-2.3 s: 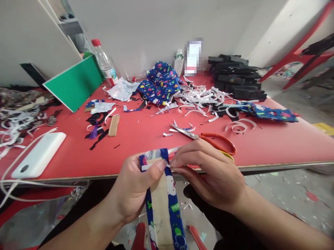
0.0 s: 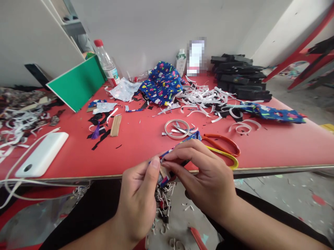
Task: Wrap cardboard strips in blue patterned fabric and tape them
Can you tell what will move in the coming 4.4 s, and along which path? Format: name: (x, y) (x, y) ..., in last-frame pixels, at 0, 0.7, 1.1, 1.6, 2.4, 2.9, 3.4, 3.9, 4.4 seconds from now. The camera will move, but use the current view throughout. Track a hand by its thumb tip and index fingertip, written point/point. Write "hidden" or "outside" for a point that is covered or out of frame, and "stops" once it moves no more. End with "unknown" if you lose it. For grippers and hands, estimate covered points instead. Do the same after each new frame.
cardboard strip wrapped in blue patterned fabric: (171, 158) (172, 157) (173, 151) (153, 141) (168, 177) (165, 184) (176, 190) (183, 193) (181, 183)
left hand: (158, 160)/(166, 183) (160, 158)/(164, 178) (153, 153)/(164, 169) (138, 134)/(137, 140) (151, 137)/(155, 150) (155, 145)/(158, 144) (150, 163)/(162, 156) (156, 191)/(163, 164) (150, 150)/(155, 179)
right hand: (167, 158)/(166, 161) (169, 157)/(169, 164) (165, 161)/(164, 160) (170, 187)/(174, 199) (165, 160)/(169, 167) (171, 157)/(163, 163) (168, 169)/(165, 172) (173, 168)/(162, 168) (169, 163)/(185, 180)

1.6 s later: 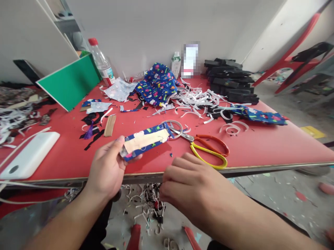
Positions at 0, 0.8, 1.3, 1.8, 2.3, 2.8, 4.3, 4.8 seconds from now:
cardboard strip wrapped in blue patterned fabric: (146, 141) (159, 176) (157, 183) (166, 189) (173, 192) (171, 183) (184, 201) (180, 185)
left hand: (130, 135)/(130, 140) (143, 138)/(148, 150) (148, 146)/(150, 145) (142, 163)/(153, 156) (146, 191)/(154, 164) (142, 150)/(146, 179) (162, 184)/(170, 187) (158, 156)/(150, 185)
right hand: (161, 186)/(165, 199) (157, 160)/(161, 166) (162, 157)/(155, 163) (158, 168)/(156, 172) (164, 168)/(154, 168) (161, 163)/(176, 180) (164, 185)/(184, 200) (169, 171)/(177, 184)

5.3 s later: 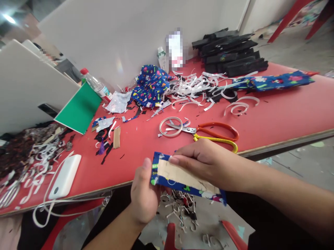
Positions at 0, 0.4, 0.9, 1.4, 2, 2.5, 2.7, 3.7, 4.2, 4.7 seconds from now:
cardboard strip wrapped in blue patterned fabric: (187, 178) (187, 179) (178, 183) (174, 179) (173, 161) (166, 147) (160, 147) (156, 145) (160, 147) (159, 148)
thin white tape roll: (171, 126) (171, 126) (171, 126) (171, 126) (171, 126) (179, 113) (182, 120) (179, 110) stops
scissors with red and yellow handles: (204, 134) (204, 134) (204, 134) (204, 134) (204, 134) (205, 119) (200, 122) (249, 72) (185, 151) (187, 153)
left hand: (144, 155)/(164, 176) (156, 159)/(161, 183) unknown
right hand: (164, 162)/(194, 170) (166, 159)/(191, 172) (161, 163)/(186, 177) (163, 157)/(173, 175) (195, 126)/(195, 133) (204, 127)/(210, 125) (198, 134)/(200, 119) (229, 83)/(247, 68) (188, 157)/(186, 147) (184, 159)/(192, 153)

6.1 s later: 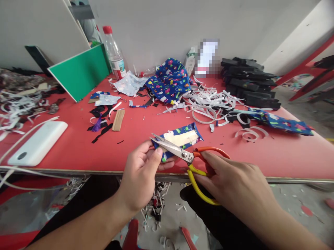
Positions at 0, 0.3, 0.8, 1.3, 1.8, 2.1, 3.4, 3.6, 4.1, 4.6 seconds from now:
cardboard strip wrapped in blue patterned fabric: (177, 141) (176, 142) (165, 143) (163, 141) (157, 132) (186, 137) (204, 182) (216, 195) (211, 199) (194, 181)
thin white tape roll: (204, 115) (204, 115) (204, 115) (203, 114) (233, 117) (216, 154) (227, 146) (222, 153) (214, 166) (183, 144)
scissors with red and yellow handles: (195, 162) (192, 162) (220, 141) (220, 144) stops
left hand: (165, 145)/(170, 141) (165, 145)/(169, 142) (154, 139)/(152, 138) (152, 135)/(149, 135) (150, 137)/(146, 136) (186, 156)/(179, 144) (176, 156)/(179, 156) (181, 164)/(190, 166) (184, 174)/(198, 179) (171, 140)/(164, 153)
right hand: (197, 163)/(202, 163) (196, 163)/(201, 166) (215, 147)/(217, 143) (196, 113)/(199, 112) (232, 101)/(226, 86) (195, 136)/(192, 145) (231, 131)/(220, 127) (225, 135)/(216, 123) (198, 168)/(188, 162) (212, 129)/(208, 116)

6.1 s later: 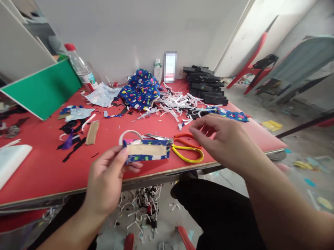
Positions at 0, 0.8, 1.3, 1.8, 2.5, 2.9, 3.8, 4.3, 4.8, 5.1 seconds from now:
cardboard strip wrapped in blue patterned fabric: (147, 149) (136, 145) (152, 204) (151, 174) (152, 198) (154, 164) (149, 165) (148, 163) (146, 165) (146, 168)
thin white tape roll: (131, 142) (121, 143) (153, 161) (153, 152) (153, 151) (172, 134) (156, 171) (157, 179) (160, 176) (160, 178)
scissors with red and yellow handles: (178, 144) (183, 132) stops
left hand: (130, 149)/(130, 149) (124, 146)/(128, 145) (135, 163)/(135, 167) (130, 158)/(140, 165) (137, 158)/(145, 165) (135, 153)/(135, 152) (139, 148)/(142, 158) (137, 150)/(140, 154) (144, 156)/(151, 153) (145, 157)/(151, 152)
right hand: (185, 132)/(187, 136) (182, 138)/(187, 134) (157, 166)/(150, 138) (163, 156)/(153, 153) (163, 156)/(152, 148) (181, 131)/(171, 124) (144, 180)/(144, 176) (152, 164)/(155, 182) (145, 157)/(145, 165) (145, 157)/(145, 166)

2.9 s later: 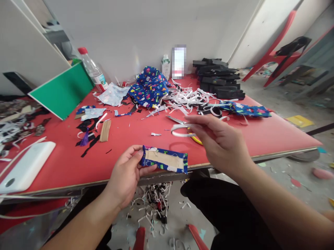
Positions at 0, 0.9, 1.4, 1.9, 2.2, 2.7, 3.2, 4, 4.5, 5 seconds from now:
cardboard strip wrapped in blue patterned fabric: (164, 160) (161, 160) (160, 159) (157, 161) (158, 163) (162, 165) (160, 160) (160, 154) (154, 155) (156, 155)
thin white tape roll: (184, 130) (167, 167) (170, 174) (172, 171) (172, 174) (174, 177) hidden hidden (188, 148) (191, 147)
left hand: (146, 149)/(146, 148) (150, 144)/(153, 154) (148, 146)/(151, 150) (155, 151)/(162, 149) (156, 153)/(162, 148) (157, 150)/(161, 153) (147, 147)/(151, 151) (152, 151)/(150, 156) (135, 144)/(130, 150) (137, 146)/(134, 154)
right hand: (193, 126)/(183, 120) (156, 175)/(155, 171) (164, 159)/(167, 177) (157, 152)/(156, 161) (156, 153)/(156, 161) (156, 156)/(165, 176) (164, 153)/(164, 160) (159, 154)/(164, 160) (174, 141)/(179, 150) (173, 139)/(180, 149)

